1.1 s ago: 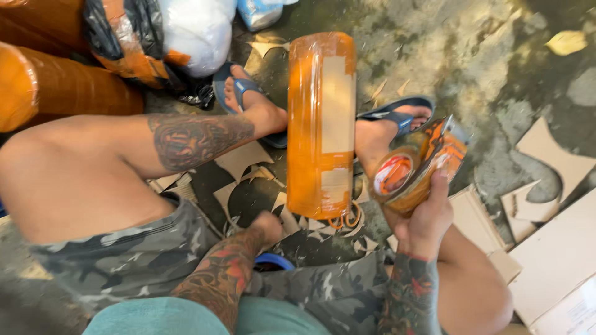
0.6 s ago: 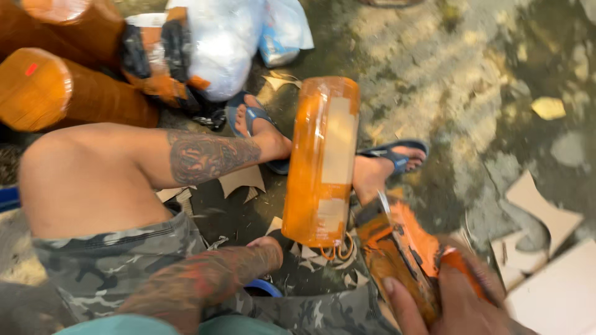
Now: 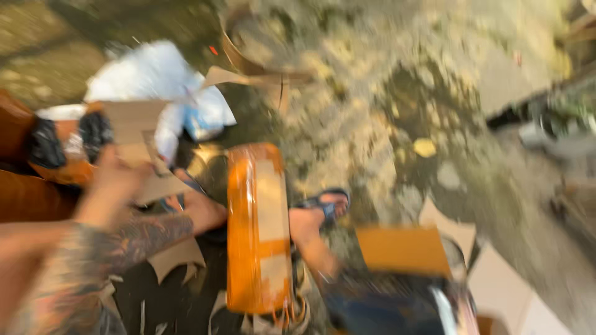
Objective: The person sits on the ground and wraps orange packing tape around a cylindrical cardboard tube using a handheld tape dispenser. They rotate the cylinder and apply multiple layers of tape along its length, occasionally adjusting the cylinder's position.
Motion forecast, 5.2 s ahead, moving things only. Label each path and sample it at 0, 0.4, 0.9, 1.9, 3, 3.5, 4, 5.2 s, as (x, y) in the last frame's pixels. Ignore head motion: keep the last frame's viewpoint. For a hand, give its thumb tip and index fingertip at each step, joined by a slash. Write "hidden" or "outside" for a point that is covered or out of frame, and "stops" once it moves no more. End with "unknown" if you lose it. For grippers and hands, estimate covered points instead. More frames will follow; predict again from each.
orange handheld tape dispenser: (452, 312) (404, 253) (391, 257) (375, 250) (360, 246) (364, 246) (366, 251) (299, 298)
brown cardboard offcut: (138, 140) (231, 142) (243, 182) (263, 205) (222, 258) (159, 325) stops
left hand: (152, 162)/(148, 144) (220, 160)/(222, 148) (233, 208)/(233, 191) (260, 220)/(262, 204) (183, 303)/(161, 299) unknown
right hand: (308, 204)/(305, 209) (296, 197)/(297, 201) (408, 264)/(398, 257) (398, 261)/(383, 264) (377, 250)/(363, 246) (379, 248)/(367, 243) (384, 253)/(372, 250) (312, 320)/(311, 296)

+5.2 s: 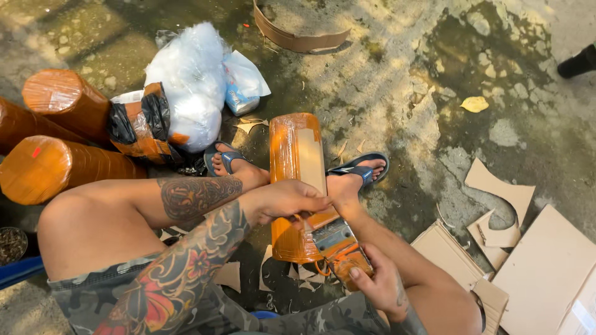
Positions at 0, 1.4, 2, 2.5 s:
orange handheld tape dispenser: (341, 249) (322, 197) (319, 196) (316, 189)
orange tape-wrapped cardboard cylinder: (298, 181) (298, 190) stops
left hand: (323, 198)/(322, 210) (319, 137)/(312, 132) (316, 134)/(312, 131) (308, 130)/(308, 121)
right hand: (353, 268)/(351, 249) (323, 198)/(314, 198) (321, 195)/(313, 202) (318, 179)/(314, 194)

